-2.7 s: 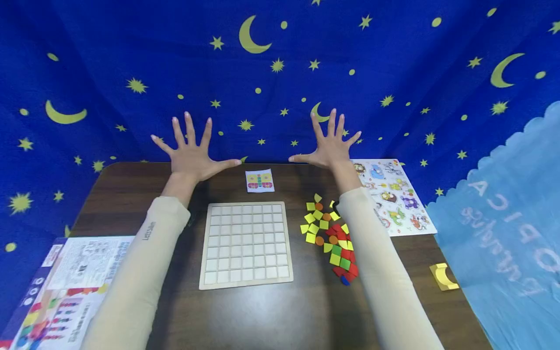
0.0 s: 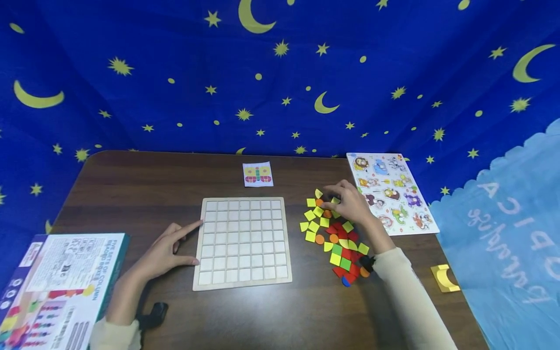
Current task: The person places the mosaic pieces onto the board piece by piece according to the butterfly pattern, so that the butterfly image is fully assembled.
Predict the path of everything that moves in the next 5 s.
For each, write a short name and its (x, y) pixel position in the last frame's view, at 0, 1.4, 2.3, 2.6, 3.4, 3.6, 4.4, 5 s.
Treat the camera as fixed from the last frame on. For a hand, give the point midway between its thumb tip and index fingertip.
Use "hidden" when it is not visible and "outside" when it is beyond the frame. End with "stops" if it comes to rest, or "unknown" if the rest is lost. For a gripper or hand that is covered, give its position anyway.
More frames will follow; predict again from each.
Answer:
yellow rounded-corner tile: (318, 193) (318, 192) (316, 193) (317, 193) (298, 193) (286, 194) (245, 206) (224, 213)
right hand: (321, 198) (318, 196) (316, 194) (317, 195) (300, 196) (288, 196) (247, 207) (225, 214)

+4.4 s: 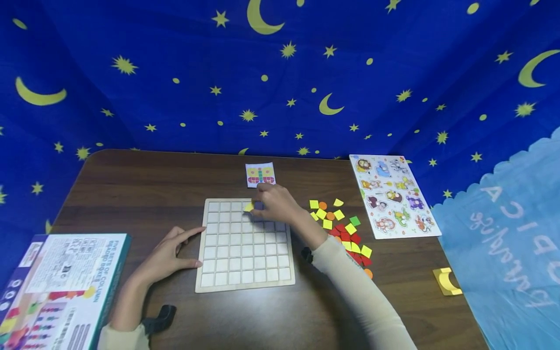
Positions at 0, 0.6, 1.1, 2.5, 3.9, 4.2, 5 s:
yellow rounded-corner tile: (248, 207) (227, 214) (215, 217) stops
yellow square tile: (314, 204) (314, 204) (314, 204) (314, 204) (313, 204) (310, 202) (267, 207)
right hand: (251, 209) (228, 216) (219, 219) (254, 205) (313, 205) (309, 205) (265, 209)

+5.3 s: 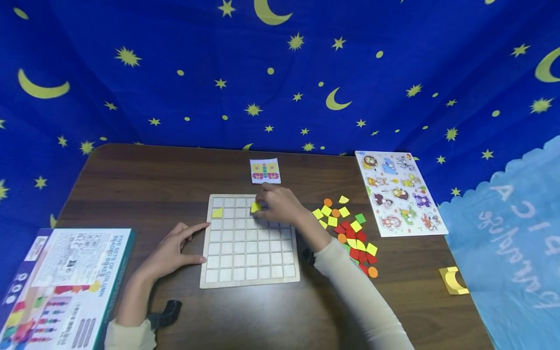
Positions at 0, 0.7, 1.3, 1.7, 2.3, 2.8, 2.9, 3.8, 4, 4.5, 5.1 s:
yellow square tile: (255, 207) (230, 212) stops
yellow rounded-corner tile: (343, 199) (343, 199) (343, 199) (343, 199) (343, 199) (344, 199) (344, 199) (343, 197) (341, 197) (323, 195) (279, 203)
right hand: (254, 210) (229, 214) (227, 214) (261, 199) (328, 196) (343, 204) (343, 204) (343, 201) (340, 201) (321, 198) (274, 205)

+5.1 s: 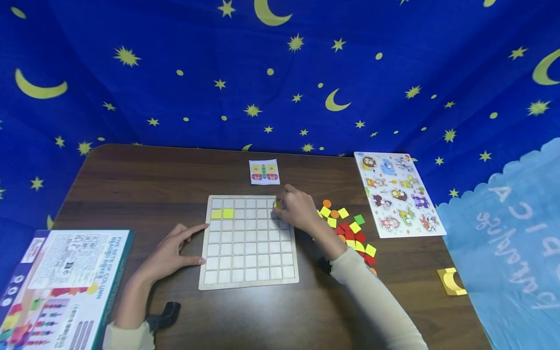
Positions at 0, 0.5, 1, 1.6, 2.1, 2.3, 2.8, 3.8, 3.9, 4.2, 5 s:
yellow rounded-corner tile: (278, 204) (250, 207) (239, 212) stops
orange round tile: (326, 203) (326, 203) (326, 203) (326, 203) (326, 203) (326, 203) (326, 203) (326, 203) (323, 202) (298, 201) (253, 210)
right hand: (273, 206) (246, 210) (235, 214) (233, 215) (232, 213) (245, 206) (304, 195) (326, 205) (324, 205) (300, 208) (250, 213)

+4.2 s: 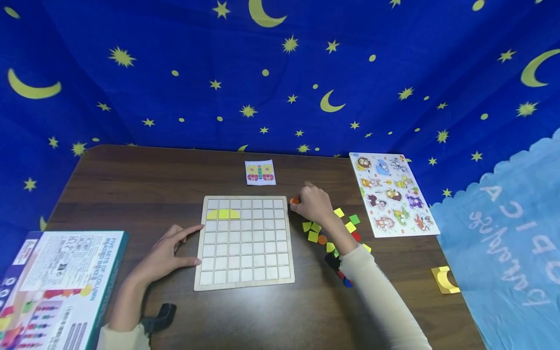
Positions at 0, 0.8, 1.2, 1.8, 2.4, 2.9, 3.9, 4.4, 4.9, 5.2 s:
orange round tile: (294, 201) (249, 210) stops
yellow rounded-corner tile: (306, 226) (306, 226) (306, 226) (306, 226) (306, 226) (306, 226) (302, 220) (302, 219) (298, 217) (287, 215)
right hand: (296, 208) (245, 214) (244, 215) (266, 209) (318, 210) (311, 225) (302, 219) (302, 224) (299, 219) (286, 217)

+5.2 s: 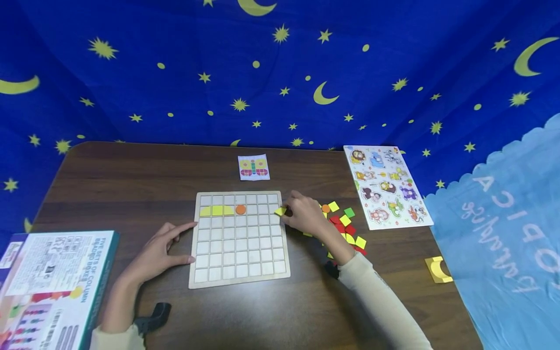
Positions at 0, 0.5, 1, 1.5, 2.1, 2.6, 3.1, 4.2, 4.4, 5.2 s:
yellow rounded-corner tile: (281, 211) (258, 208) (252, 209) stops
yellow square tile: (316, 205) (316, 205) (316, 205) (316, 205) (316, 205) (316, 205) (316, 205) (287, 205) (276, 206) (263, 207)
right hand: (281, 212) (260, 208) (252, 208) (252, 210) (270, 208) (311, 204) (317, 210) (287, 208) (275, 208) (260, 210)

